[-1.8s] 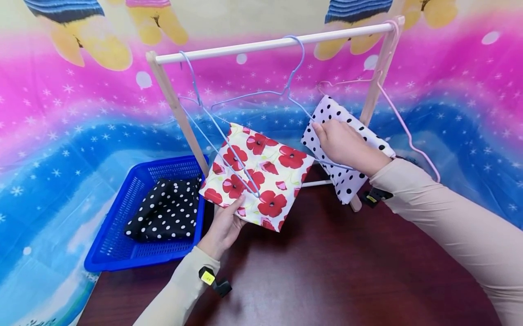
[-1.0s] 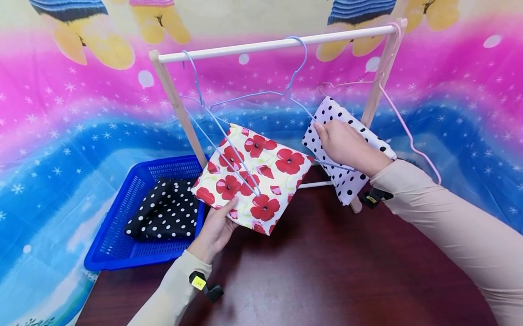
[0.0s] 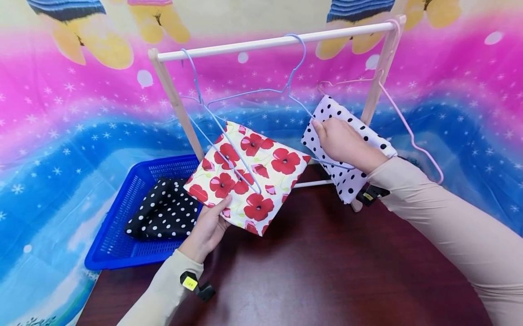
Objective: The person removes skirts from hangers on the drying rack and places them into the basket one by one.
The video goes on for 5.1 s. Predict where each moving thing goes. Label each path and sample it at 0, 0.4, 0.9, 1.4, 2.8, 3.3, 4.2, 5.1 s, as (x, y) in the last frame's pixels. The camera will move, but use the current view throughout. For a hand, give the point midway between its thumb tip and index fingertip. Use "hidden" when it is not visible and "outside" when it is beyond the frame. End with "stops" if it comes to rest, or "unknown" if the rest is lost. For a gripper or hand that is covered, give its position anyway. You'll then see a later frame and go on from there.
red floral skirt: (248, 177) (245, 179) (243, 181) (240, 182) (236, 185) (234, 188) stops
left hand: (231, 192) (226, 194) (221, 195) (215, 196) (206, 201) (201, 204) (195, 205) (189, 205)

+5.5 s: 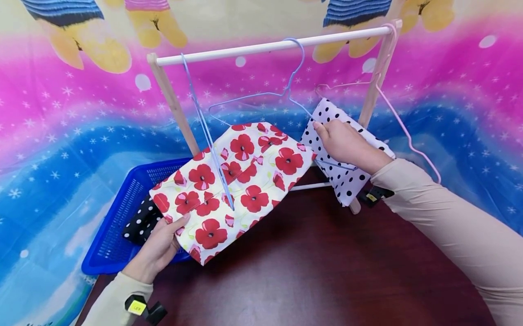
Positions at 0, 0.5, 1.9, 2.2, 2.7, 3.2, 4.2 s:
red floral skirt: (230, 188) (230, 188) (219, 225) (218, 223) (214, 220) (208, 216) (193, 207)
left hand: (187, 208) (186, 208) (184, 206) (184, 204) (181, 200) (177, 193) (166, 183)

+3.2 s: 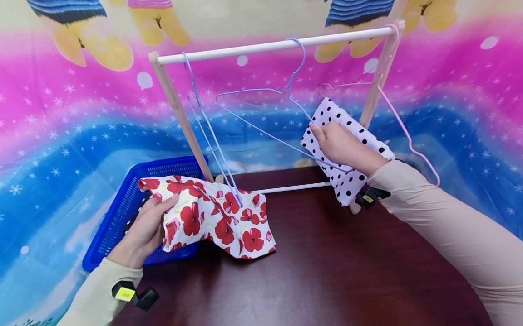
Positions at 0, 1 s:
red floral skirt: (209, 215) (194, 205)
left hand: (178, 192) (167, 181)

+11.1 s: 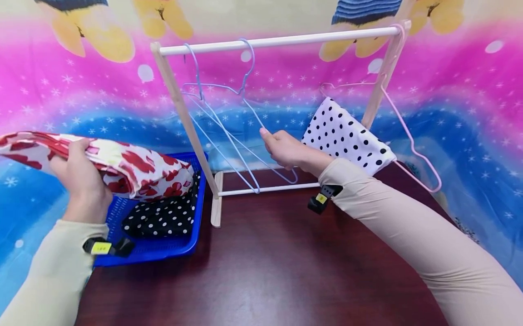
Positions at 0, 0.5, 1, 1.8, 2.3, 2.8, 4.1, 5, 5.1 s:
red floral skirt: (110, 166) (118, 201) (142, 196) (163, 198) (165, 195) (165, 193) (157, 199) stops
light blue wire hanger: (243, 120) (242, 121) (241, 121) (241, 120) (240, 122) (239, 122) (226, 122) (215, 126) (214, 126)
left hand: (77, 139) (116, 181) (146, 168) (167, 170) (182, 191) (183, 205) (182, 216) stops
right hand: (270, 141) (269, 142) (268, 142) (267, 142) (267, 143) (266, 143) (248, 145) (232, 148) (231, 148)

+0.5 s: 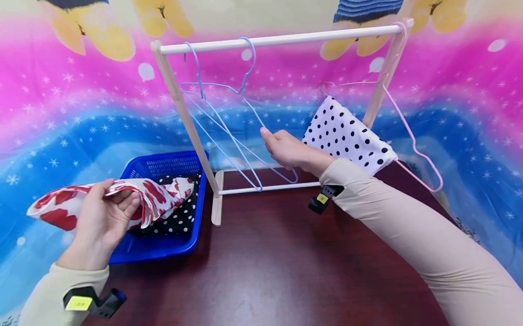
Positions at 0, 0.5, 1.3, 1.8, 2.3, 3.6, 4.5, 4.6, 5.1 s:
red floral skirt: (119, 199) (143, 195) (164, 196) (166, 194) (166, 192) (157, 198) stops
light blue wire hanger: (243, 120) (242, 120) (242, 119) (241, 121) (240, 120) (227, 121) (216, 125) stops
left hand: (117, 179) (147, 166) (167, 169) (183, 190) (184, 204) (183, 215) stops
right hand: (270, 141) (269, 141) (268, 141) (268, 142) (267, 142) (249, 144) (233, 147) (232, 147) (227, 148)

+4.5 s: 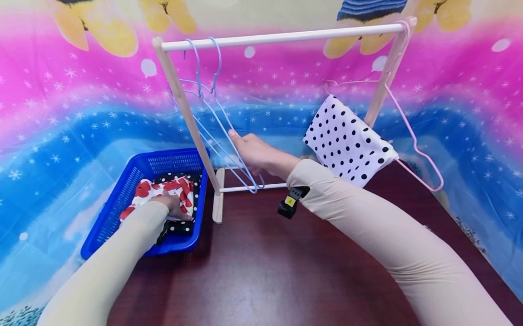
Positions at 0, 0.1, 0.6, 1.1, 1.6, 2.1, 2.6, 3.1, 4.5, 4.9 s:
left hand: (185, 211) (185, 212) (185, 211) (185, 213) (188, 193) (190, 185) (193, 180) (205, 183) (221, 191) (224, 193)
right hand: (236, 144) (235, 145) (230, 145) (226, 150) (221, 153) (223, 155) (223, 153) (235, 144) (266, 158) (271, 167)

